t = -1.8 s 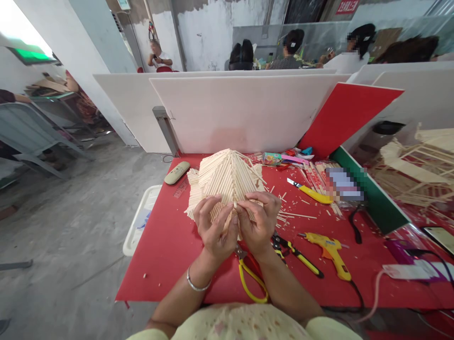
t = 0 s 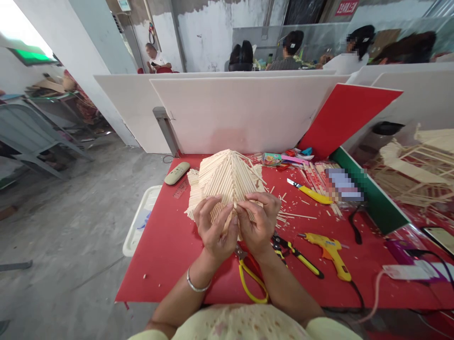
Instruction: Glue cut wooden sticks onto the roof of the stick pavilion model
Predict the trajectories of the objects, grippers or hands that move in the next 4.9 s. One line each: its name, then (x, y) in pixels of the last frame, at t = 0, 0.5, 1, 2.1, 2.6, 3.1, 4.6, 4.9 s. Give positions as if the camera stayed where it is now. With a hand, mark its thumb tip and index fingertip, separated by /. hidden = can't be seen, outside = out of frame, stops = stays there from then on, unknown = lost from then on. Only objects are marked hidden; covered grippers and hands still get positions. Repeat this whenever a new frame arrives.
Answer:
left hand: (231, 215)/(233, 208) (231, 216)/(233, 208) (231, 215)/(233, 207) (231, 216)/(233, 208) (231, 215)/(233, 207) (231, 215)/(233, 207) (234, 237)/(234, 241) (264, 264)/(261, 281)
right hand: (239, 206)/(241, 204) (239, 205)/(240, 204) (239, 205)/(240, 204) (239, 205)/(240, 204) (239, 205)/(241, 204) (240, 206)/(240, 204) (278, 233)/(278, 230) (321, 236)/(319, 229)

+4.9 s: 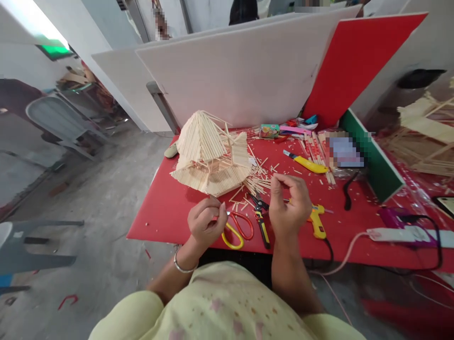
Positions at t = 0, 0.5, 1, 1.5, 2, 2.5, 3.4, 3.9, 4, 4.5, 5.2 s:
short wooden stick piece: hidden hidden hidden hidden hidden hidden hidden hidden hidden (251, 195) (234, 209)
left hand: (224, 207)/(219, 218) (233, 214)/(236, 211) (230, 215)/(232, 215) (225, 213)/(227, 216) (226, 212)/(228, 214) (225, 210)/(229, 211) (234, 208)/(237, 208) (252, 207)/(255, 205) (250, 207)/(253, 205) (250, 196)/(251, 199) (234, 212)/(235, 212)
right hand: (274, 182)/(273, 177) (254, 206)/(253, 206) (239, 207)/(240, 208) (239, 203)/(239, 205) (232, 203)/(234, 204) (228, 202)/(230, 204) (263, 200)/(262, 202) (272, 172)/(276, 167) (270, 171)/(273, 166) (255, 197)/(246, 197) (238, 214)/(234, 211)

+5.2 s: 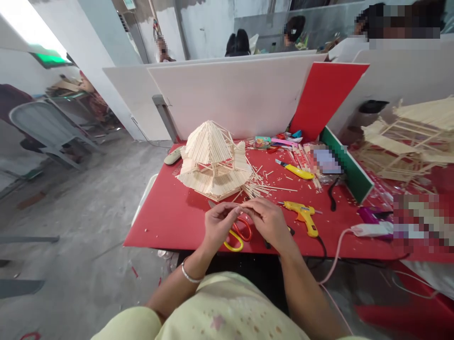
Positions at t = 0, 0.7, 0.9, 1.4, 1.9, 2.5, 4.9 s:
short wooden stick piece: (240, 206) (243, 201) (247, 202) (248, 197) (246, 197) hidden hidden
left hand: (241, 209)/(241, 209) (243, 204)/(241, 205) (246, 205)/(246, 207) (247, 198)/(247, 194) (247, 199)/(250, 197) (249, 202)/(254, 201) (227, 203)/(228, 206)
right hand: (244, 210)/(240, 209) (250, 203)/(244, 202) (254, 205)/(249, 203) (278, 192)/(274, 191) (266, 174)/(270, 171) (268, 178)/(268, 179) (227, 222)/(211, 212)

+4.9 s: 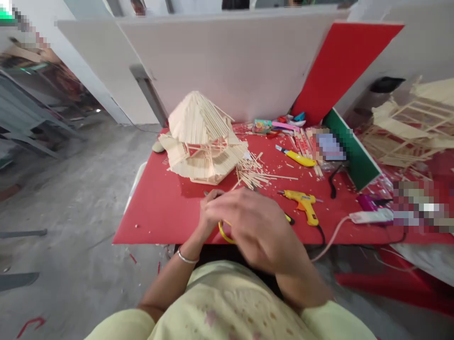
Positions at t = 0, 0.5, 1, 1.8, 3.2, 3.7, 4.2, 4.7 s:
short wooden stick piece: hidden hidden hidden (238, 181) hidden (239, 192) (212, 185) (203, 171)
left hand: (225, 194)/(225, 197) (240, 188)/(242, 187) (230, 186)/(233, 186) (242, 183)/(240, 182) (237, 185)/(240, 185) (240, 195)/(242, 195) (209, 190)/(212, 185) (198, 174)/(203, 173)
right hand: (229, 224)/(209, 214) (278, 161)/(270, 158) (256, 164)/(258, 161) (251, 181)/(248, 184) (246, 168)/(249, 168) (244, 200)/(241, 201) (217, 192)/(212, 186) (207, 175)/(204, 166)

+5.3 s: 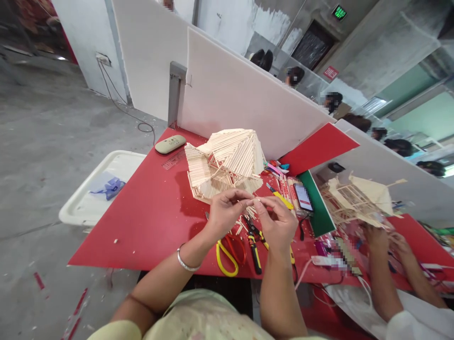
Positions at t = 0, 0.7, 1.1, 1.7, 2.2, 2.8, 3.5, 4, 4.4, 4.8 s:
short wooden stick piece: (255, 199) (256, 177) (256, 177) (251, 213) (264, 231) (250, 214) (250, 213) stops
left hand: (256, 200)/(251, 198) (255, 194)/(250, 179) (256, 194)/(250, 179) (248, 217)/(253, 214) (260, 233)/(261, 230) (256, 215)/(249, 212) stops
right hand: (257, 202)/(256, 199) (258, 182)/(259, 179) (257, 182)/(258, 178) (254, 218)/(254, 215) (270, 237)/(266, 235) (256, 195)/(255, 192) (255, 192)/(252, 191) (251, 189)/(251, 188) (253, 184)/(251, 183) (254, 186)/(252, 185)

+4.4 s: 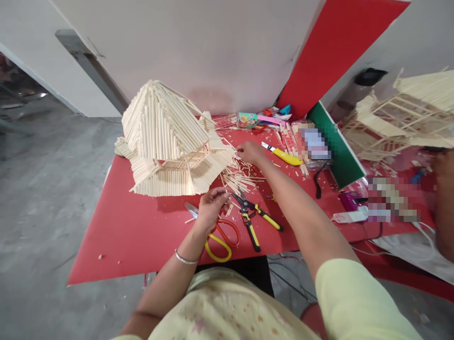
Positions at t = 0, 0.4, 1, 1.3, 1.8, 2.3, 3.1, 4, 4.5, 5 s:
right hand: (237, 153)/(237, 152) (239, 155)/(237, 154) (240, 167)/(239, 165) (235, 181)/(235, 182) (228, 195)/(228, 194) (231, 188)/(231, 190) (241, 156)/(238, 157) (242, 154)/(240, 152) (239, 151)/(238, 153) (231, 155)/(233, 151)

